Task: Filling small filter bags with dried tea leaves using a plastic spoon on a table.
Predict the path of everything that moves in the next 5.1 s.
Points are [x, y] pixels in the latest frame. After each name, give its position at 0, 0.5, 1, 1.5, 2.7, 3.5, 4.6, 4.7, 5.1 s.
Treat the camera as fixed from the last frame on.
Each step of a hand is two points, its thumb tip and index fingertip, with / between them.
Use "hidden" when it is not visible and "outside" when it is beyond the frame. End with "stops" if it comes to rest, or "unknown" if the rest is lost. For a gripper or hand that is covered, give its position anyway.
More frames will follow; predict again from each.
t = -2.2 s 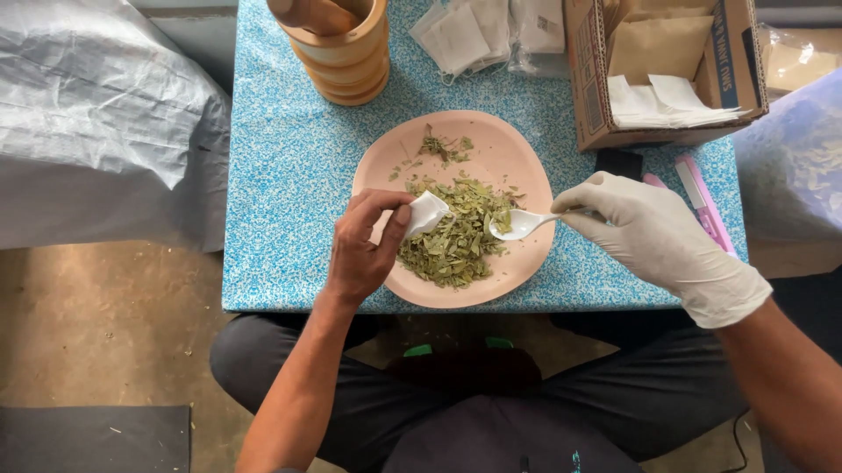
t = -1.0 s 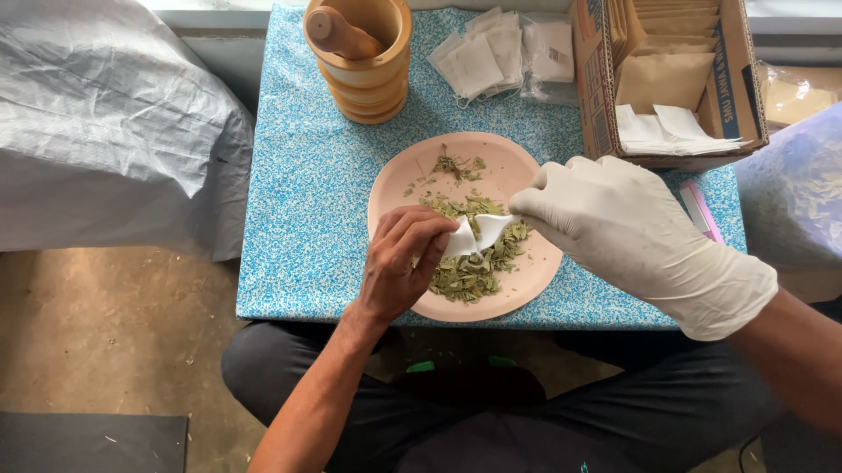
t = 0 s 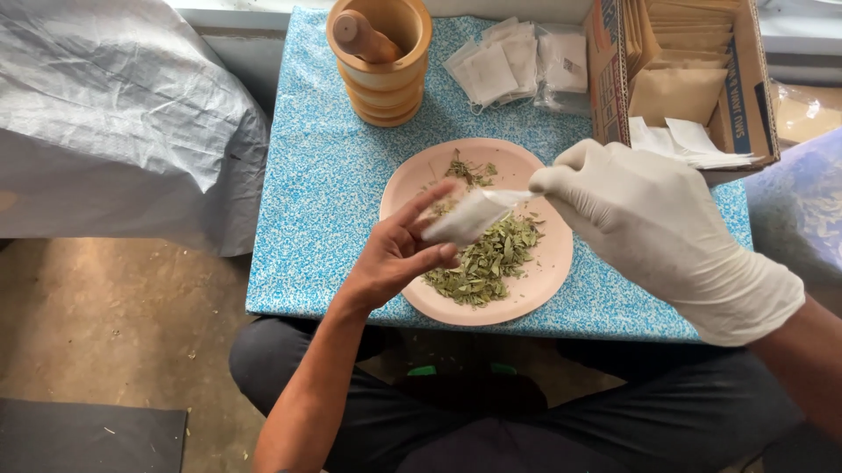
white plastic spoon: [513, 198] [543, 185] [567, 264] [534, 255] [546, 235] [543, 234] [511, 239] [508, 238] [486, 217]
small white filter bag: [466, 218] [450, 225] [440, 225] [438, 233] [444, 239] [457, 255] [467, 253] [471, 253] [467, 233]
left hand: [454, 257]/[453, 184] [434, 239]/[451, 211] [425, 230]/[445, 217] [433, 243]/[441, 204] [440, 245]/[452, 210] [448, 246]/[456, 251] [473, 292]/[478, 226] [477, 292]/[481, 219] [469, 265]/[472, 216]
right hand: [551, 182]/[548, 183] [630, 169]/[588, 165] [607, 256]/[602, 262] [566, 254]/[557, 248] [588, 234]/[570, 222] [582, 232]/[560, 217] [549, 228]/[533, 228] [566, 227]/[544, 234] [542, 196]/[529, 219]

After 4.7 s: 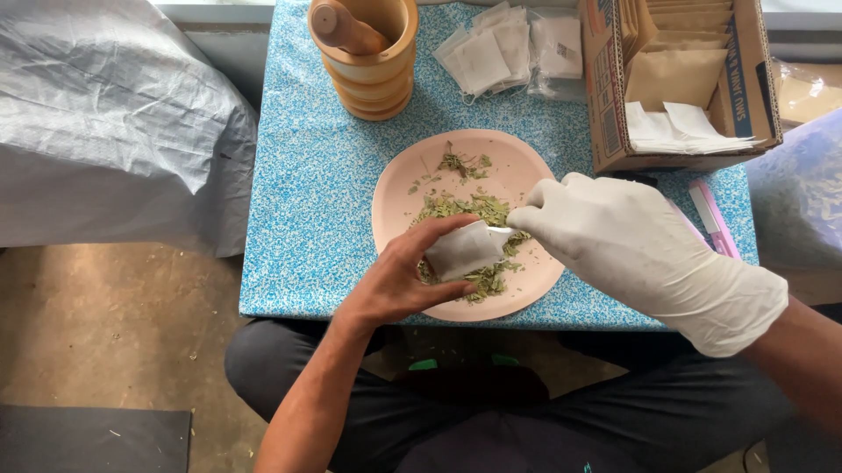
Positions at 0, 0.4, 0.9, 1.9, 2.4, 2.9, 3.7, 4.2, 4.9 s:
white plastic spoon: [503, 233] [478, 213] [478, 225] [557, 215] [539, 228] [553, 223] [544, 241] [548, 237] [558, 228]
small white filter bag: [464, 250] [461, 229] [457, 243] [407, 218] [410, 224] [421, 236] [427, 241] [418, 238] [405, 222]
left hand: [472, 289]/[473, 214] [464, 262]/[464, 211] [431, 277]/[487, 250] [373, 215]/[427, 224] [389, 235]/[422, 199] [425, 259]/[435, 214] [437, 269]/[437, 229] [421, 268]/[429, 230] [423, 244]/[416, 214]
right hand: [561, 220]/[539, 228] [535, 189]/[522, 214] [538, 196]/[501, 216] [601, 217]/[587, 207] [579, 228]/[560, 216] [596, 223]/[577, 216] [584, 239]/[564, 233] [594, 235]/[573, 231] [611, 232]/[590, 222]

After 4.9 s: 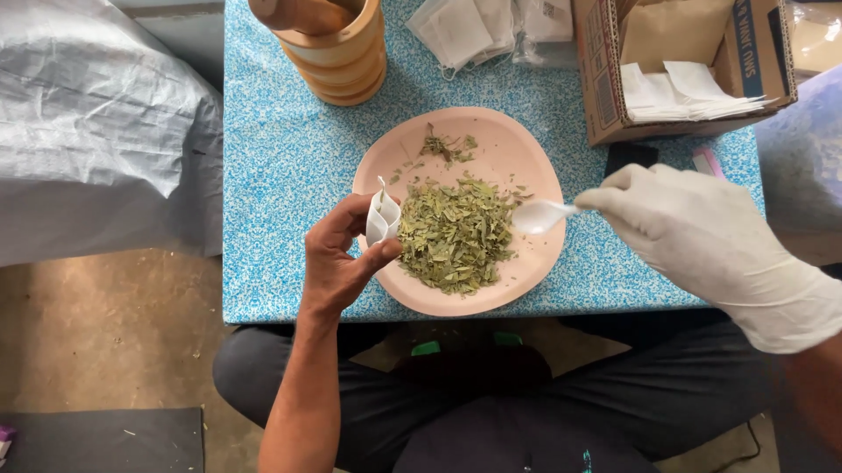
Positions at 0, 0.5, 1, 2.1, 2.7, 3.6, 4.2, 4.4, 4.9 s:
white plastic spoon: [550, 213] [537, 264] [519, 256] [558, 232] [533, 238] [496, 226] [484, 231] [486, 225] [485, 219]
small white filter bag: [383, 219] [390, 221] [399, 222] [405, 229] [410, 232] [433, 249] [433, 250] [448, 243] [449, 233]
left hand: [403, 243]/[395, 209] [408, 238]/[398, 203] [414, 239]/[407, 204] [426, 250]/[415, 212] [432, 259]/[422, 212] [451, 272]/[440, 218] [449, 270]/[439, 212] [456, 274]/[443, 207] [436, 261]/[435, 201]
right hand: [607, 214]/[584, 204] [590, 256]/[561, 249] [560, 251]/[541, 243] [608, 230]/[586, 220] [575, 238]/[554, 229] [556, 222]/[522, 213] [539, 222]/[508, 217] [541, 203]/[515, 210] [553, 188]/[525, 203]

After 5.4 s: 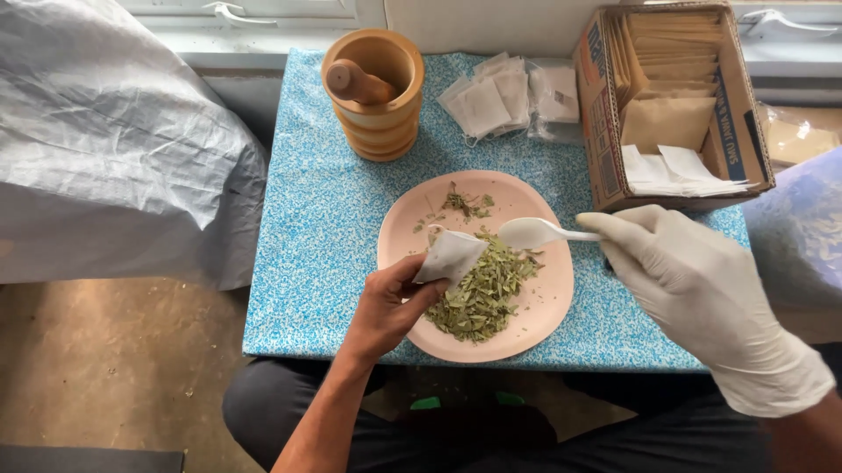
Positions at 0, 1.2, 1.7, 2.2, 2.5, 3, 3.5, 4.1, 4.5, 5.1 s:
white plastic spoon: [546, 233] [526, 252] [535, 258] [535, 226] [521, 236] [529, 245] [538, 233] [510, 252] [489, 254] [520, 253]
small white filter bag: [450, 258] [409, 242] [414, 246] [414, 243] [415, 242] [425, 247] [450, 264] [455, 266] [451, 261] [449, 260]
left hand: [448, 290]/[448, 266] [418, 266]/[413, 244] [417, 271]/[406, 250] [403, 262]/[412, 247] [406, 259]/[407, 237] [421, 267]/[411, 255] [439, 280]/[439, 262] [461, 298]/[449, 244] [444, 282]/[445, 235] [458, 289]/[452, 234]
right hand: [611, 240]/[588, 211] [566, 260]/[551, 249] [572, 264]/[562, 253] [567, 234]/[560, 220] [559, 237]/[546, 232] [564, 248]/[551, 239] [586, 241]/[569, 223] [567, 248]/[537, 237] [557, 236]/[532, 246] [594, 254]/[556, 237]

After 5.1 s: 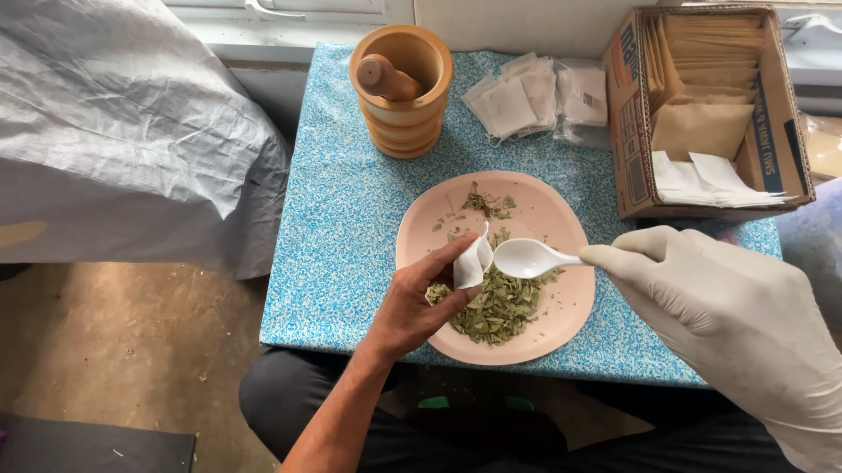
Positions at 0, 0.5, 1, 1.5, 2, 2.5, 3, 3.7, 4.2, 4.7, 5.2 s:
white plastic spoon: [545, 259] [571, 268] [560, 262] [581, 274] stops
small white filter bag: [471, 261] [449, 254] [456, 260] [413, 246] [404, 244] [405, 244] [410, 246] [459, 241] [530, 319] [526, 321] [580, 297]
small black digital scale: [667, 242] [667, 242] [667, 242] [667, 242] [667, 242] [673, 251] [650, 264] [671, 270] stops
left hand: [479, 291]/[476, 236] [454, 275]/[478, 266] [440, 273]/[469, 274] [404, 265]/[423, 244] [396, 259]/[412, 240] [396, 259]/[414, 240] [404, 261]/[421, 244] [457, 253]/[474, 244] [522, 322]/[523, 325] [523, 322]/[531, 320] [490, 301]/[504, 284]
right hand: [624, 264]/[586, 244] [612, 287]/[603, 265] [587, 294]/[582, 280] [703, 284]/[699, 266] [703, 296]/[682, 275] [623, 275]/[688, 220] [616, 293]/[685, 234] [738, 273]/[755, 243] [603, 392]/[607, 325] [546, 353]/[534, 328] [621, 331]/[607, 313]

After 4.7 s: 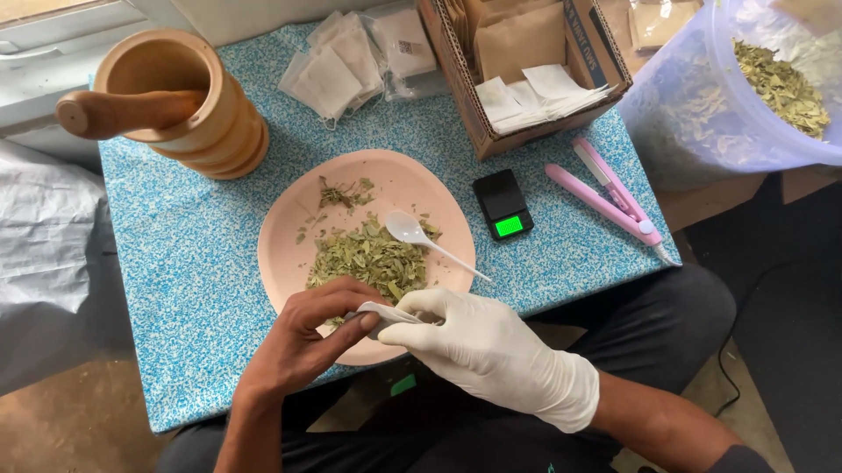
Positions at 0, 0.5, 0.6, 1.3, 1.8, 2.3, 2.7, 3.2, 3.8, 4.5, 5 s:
small white filter bag: [388, 315] [422, 276] [516, 188] [494, 185] [509, 186] [518, 196] [518, 196] [518, 196] [518, 196] [514, 193] [431, 229]
left hand: [379, 321]/[391, 314] [341, 312]/[352, 287] [301, 297]/[312, 275] [291, 291]/[293, 250] [274, 296]/[278, 258] [270, 296]/[274, 260] [221, 286]/[226, 257] [219, 283]/[224, 255] [231, 289]/[230, 259] [258, 296]/[262, 261] [325, 316]/[284, 252]
right hand: [411, 344]/[383, 329] [465, 299]/[442, 288] [540, 231]/[525, 212] [526, 180]/[501, 192] [539, 171]/[514, 191] [563, 154]/[560, 177] [610, 194]/[607, 231] [599, 211]/[595, 236] [547, 201]/[557, 218] [546, 185]/[545, 185] [465, 236]/[461, 241]

